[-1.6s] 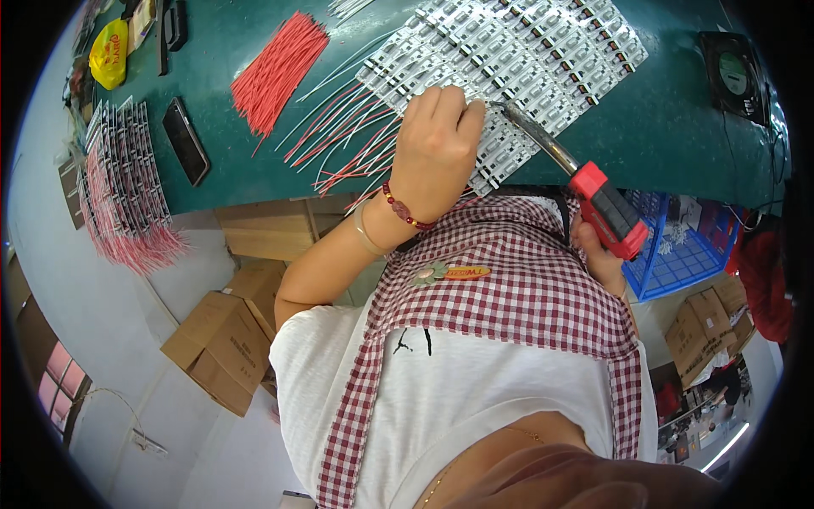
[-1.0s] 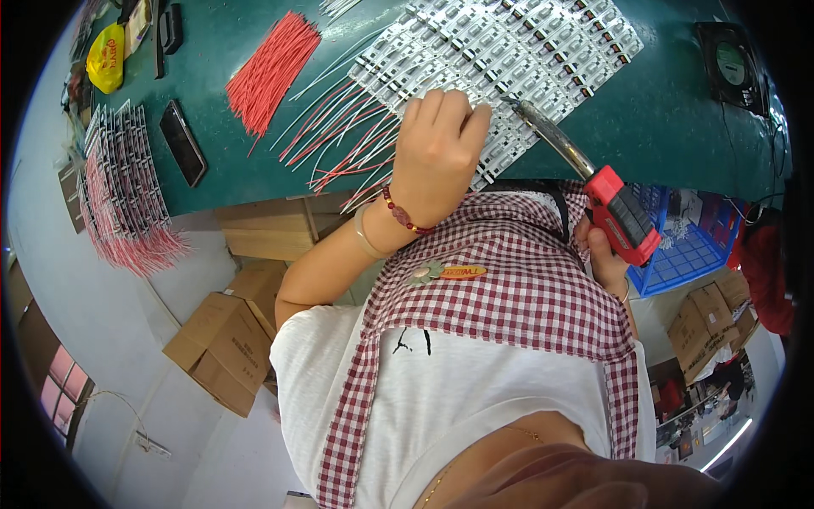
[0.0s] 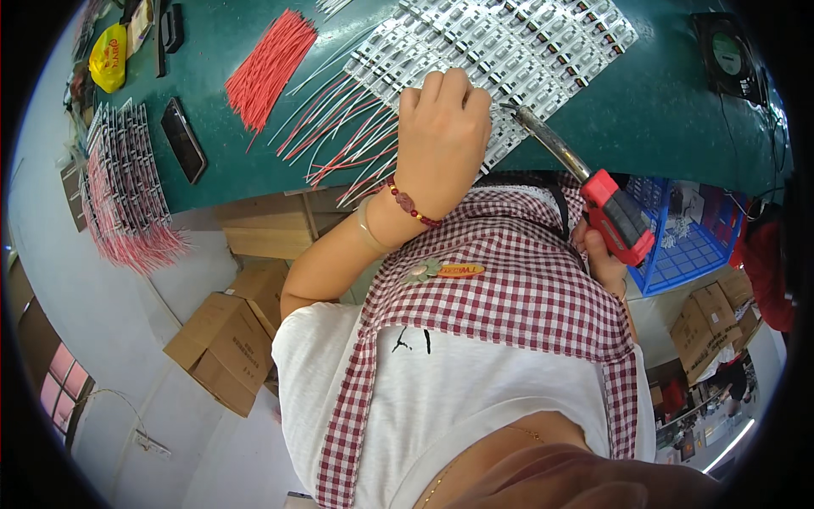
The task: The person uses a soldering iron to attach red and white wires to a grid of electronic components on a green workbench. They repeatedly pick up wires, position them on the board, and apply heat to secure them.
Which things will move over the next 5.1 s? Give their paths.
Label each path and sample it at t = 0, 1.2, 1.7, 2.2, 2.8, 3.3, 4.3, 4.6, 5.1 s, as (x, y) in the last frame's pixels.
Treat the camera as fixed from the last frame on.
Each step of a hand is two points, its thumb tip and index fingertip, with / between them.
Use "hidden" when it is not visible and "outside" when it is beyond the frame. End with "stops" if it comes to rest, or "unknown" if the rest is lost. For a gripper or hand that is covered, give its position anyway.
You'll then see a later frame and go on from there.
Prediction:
red and black soldering gun: (610, 210) (646, 200) (652, 197) (642, 211) (608, 214) (619, 219) (610, 225) (615, 227) (626, 220)
few thin white wires: hidden hidden (316, 4) (449, 96) (435, 149) (434, 148) (439, 163) stops
left hand: (478, 111)/(478, 110) outside outside (474, 105)/(486, 94) (482, 133)/(495, 123) (481, 130)/(493, 121) (491, 137)/(499, 129) (491, 135)/(500, 130) (488, 137)/(491, 134)
right hand: (579, 234)/(577, 227) (621, 223)/(613, 183) (628, 220)/(618, 180) (619, 234)/(607, 200) (576, 234)/(576, 226) (587, 238)/(583, 241) (576, 241)/(577, 233) (577, 243)/(578, 234) (599, 238)/(587, 217)

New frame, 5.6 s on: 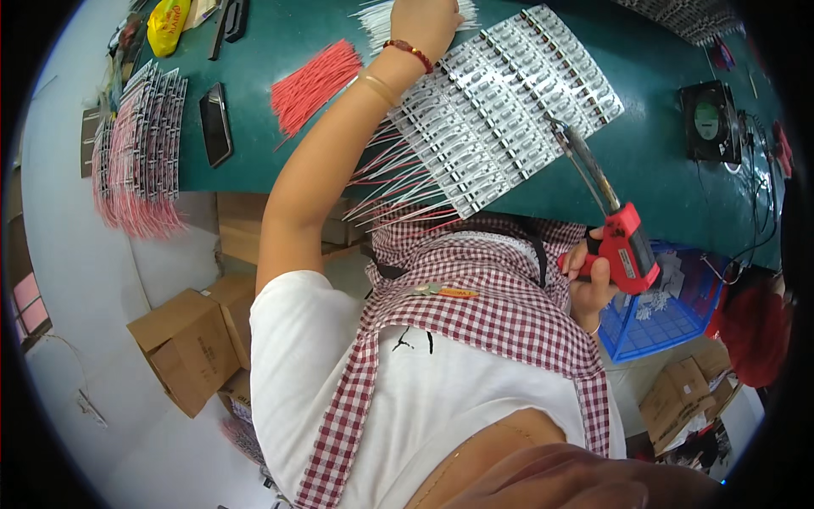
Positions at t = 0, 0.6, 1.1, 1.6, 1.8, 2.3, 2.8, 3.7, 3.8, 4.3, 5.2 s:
red and black soldering gun: (623, 244) (626, 224) (628, 221) (629, 214) (630, 214) (632, 213) (631, 204) (641, 204) (643, 205) (661, 196) (636, 109)
small bunch of red wires: hidden (341, 64) (339, 64) (260, 46) (323, 68) (327, 67) (266, 52) (364, 36) (374, 32) (403, 55) (555, 174)
left hand: (459, 7)/(451, 6) (336, 66)/(330, 55) (332, 59)/(332, 52) (268, 50)/(276, 37) (326, 67)/(319, 61) (327, 63)/(322, 64) (274, 52)/(290, 47) (379, 32)/(389, 15) (391, 29)/(398, 11) (431, 49)/(444, 39) (578, 177)/(583, 177)
right hand: (606, 261)/(597, 228) (610, 243)/(597, 211) (612, 239)/(600, 209) (615, 232)/(600, 203) (614, 232)/(600, 203) (618, 230)/(603, 201) (619, 224)/(602, 195) (627, 224)/(608, 195) (630, 224)/(610, 194) (658, 220)/(631, 175) (624, 128)/(604, 136)

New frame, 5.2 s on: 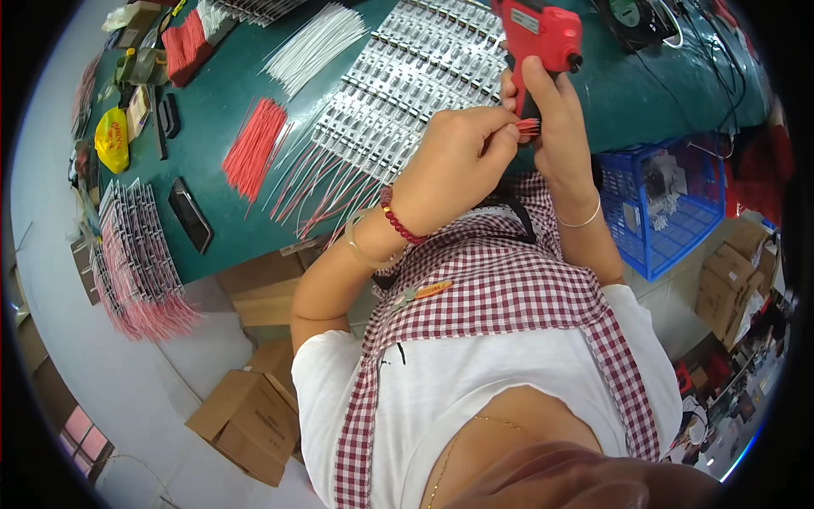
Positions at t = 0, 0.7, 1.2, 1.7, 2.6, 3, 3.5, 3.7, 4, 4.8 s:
red and black soldering gun: (535, 31) (551, 59) (525, 83) (527, 93) (527, 77) (537, 94) (522, 91) (519, 87) (519, 93) (524, 120)
small bunch of red wires: (487, 135) (456, 133) (424, 163) (418, 166) (419, 179) (423, 176) (406, 175) (358, 163) (309, 142) (330, 145)
left hand: (508, 128)/(516, 125) (489, 122)/(486, 128) (469, 151)/(477, 139) (475, 164)/(470, 159) (466, 162)/(464, 161) (469, 160)/(465, 156) (448, 165)/(447, 156) (395, 153)/(401, 139) (334, 126)/(342, 105) (355, 129)/(367, 107)
right hand: (532, 56)/(519, 74) (509, 110)/(512, 98) (486, 139)/(491, 121) (492, 147)/(499, 126) (487, 148)/(493, 97) (486, 149)/(499, 99) (475, 155)/(483, 106) (480, 147)/(486, 104) (503, 142)/(500, 121) (504, 175)/(513, 154)

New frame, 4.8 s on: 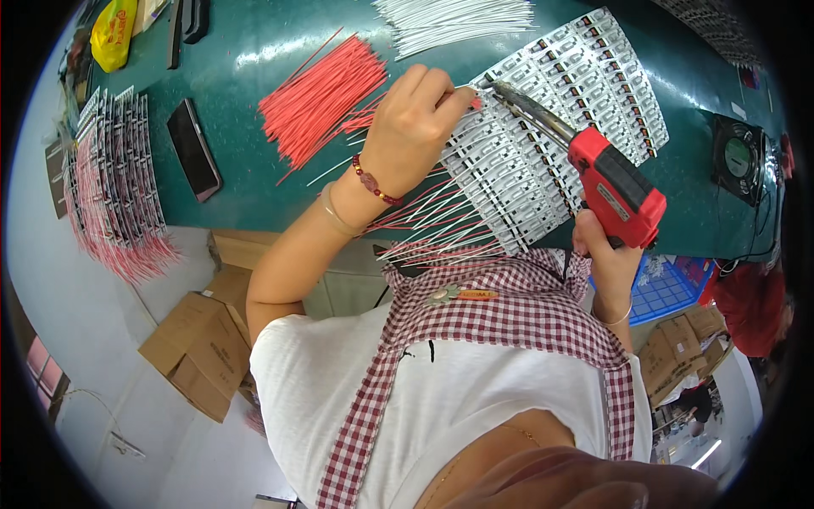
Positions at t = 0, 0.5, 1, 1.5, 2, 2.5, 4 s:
red and black soldering gun: (608, 178) (604, 182) (603, 180) (612, 182) (607, 197) (609, 204) (615, 212)
small bunch of red wires: (410, 115) (415, 117) (417, 117) (414, 110) (421, 121) (422, 122) (426, 133)
left hand: (444, 108)/(470, 92) (450, 111)/(473, 97) (451, 112)/(475, 98) (454, 107)/(473, 96) (466, 122)/(475, 105) (462, 120)/(484, 102) (469, 127)/(487, 112)
right hand: (572, 218)/(583, 199) (572, 220)/(584, 197) (573, 218)/(584, 198) (582, 217)/(591, 195) (573, 229)/(580, 218) (572, 232)/(579, 219) (577, 238)/(581, 232)

